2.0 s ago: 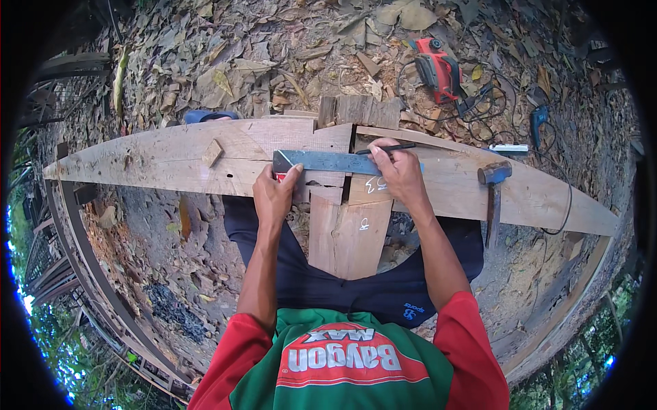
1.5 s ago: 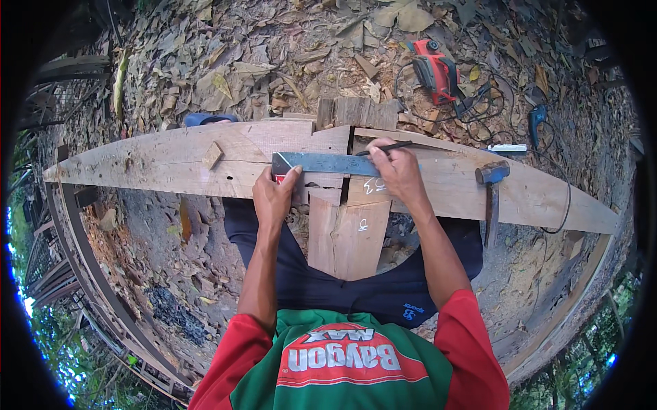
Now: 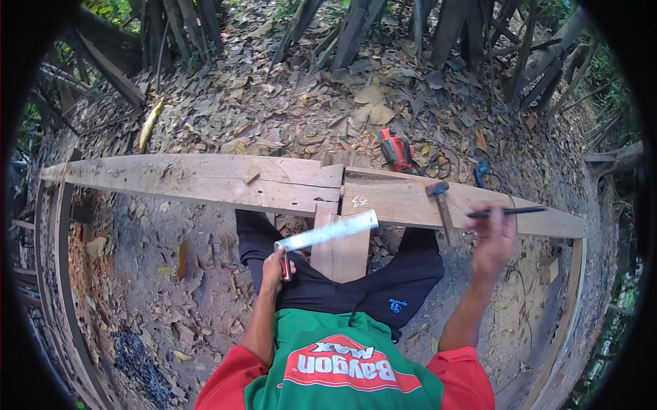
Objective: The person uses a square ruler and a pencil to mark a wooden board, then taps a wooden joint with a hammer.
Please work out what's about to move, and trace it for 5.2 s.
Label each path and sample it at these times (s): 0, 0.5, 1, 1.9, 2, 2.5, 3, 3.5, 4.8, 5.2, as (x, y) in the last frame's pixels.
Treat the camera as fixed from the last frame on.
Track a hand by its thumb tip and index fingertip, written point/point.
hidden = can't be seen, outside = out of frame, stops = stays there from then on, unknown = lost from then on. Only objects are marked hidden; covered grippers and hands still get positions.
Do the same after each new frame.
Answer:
metal try square with black and red handle: (318, 236) (223, 170) (217, 156) stops
left hand: (283, 246)/(288, 253) (212, 193)/(220, 189) (247, 210)/(235, 206) (282, 253)/(271, 245) (282, 253)/(271, 246) (283, 250)/(272, 245) (303, 220)/(305, 229) (304, 225)/(305, 238) stops

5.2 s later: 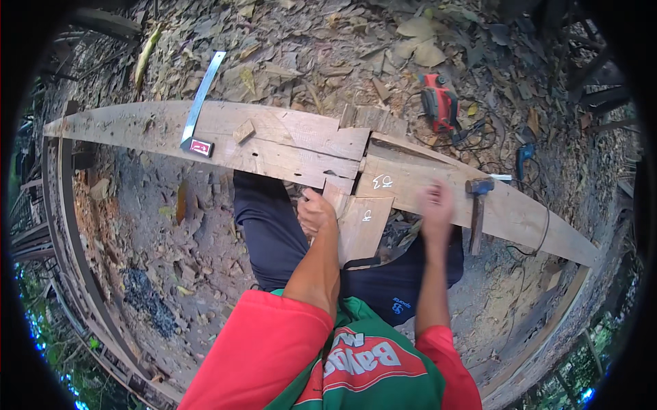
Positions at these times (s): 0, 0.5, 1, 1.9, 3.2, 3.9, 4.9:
hammer with wooden handle: (477, 209) (477, 209) (477, 209) (477, 209) (460, 204) (372, 201) (467, 214)
left hand: (305, 189)/(306, 199) (310, 190)/(312, 200) (311, 190)/(312, 200) (309, 182)/(308, 190) (312, 212)/(310, 211) (318, 209)/(317, 209) (320, 208)/(317, 206)
right hand: (420, 193)/(431, 180) (367, 176)/(371, 155) (368, 173)/(371, 158) (371, 215)/(373, 218) (442, 204)/(441, 209) (365, 218)/(368, 217) (454, 205)/(448, 209)

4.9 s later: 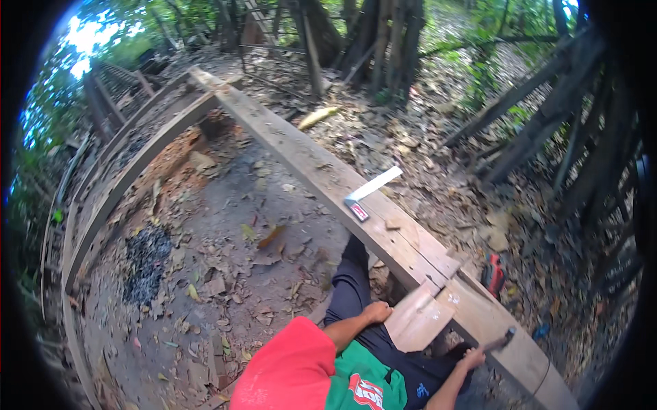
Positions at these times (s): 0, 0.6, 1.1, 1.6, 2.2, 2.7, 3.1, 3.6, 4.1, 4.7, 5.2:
hammer with wooden handle: (493, 346) (499, 334) stops
left hand: (392, 309)/(386, 310) (389, 308)/(382, 309) (345, 300)/(337, 294) (336, 329)/(318, 324) (335, 329)/(307, 328) (331, 328)/(312, 324) (332, 329)/(307, 327) (334, 329)/(311, 326) stops
right hand: (483, 343)/(477, 347) (449, 351)/(442, 358) (456, 376)/(470, 389) (456, 377)/(463, 396) stops

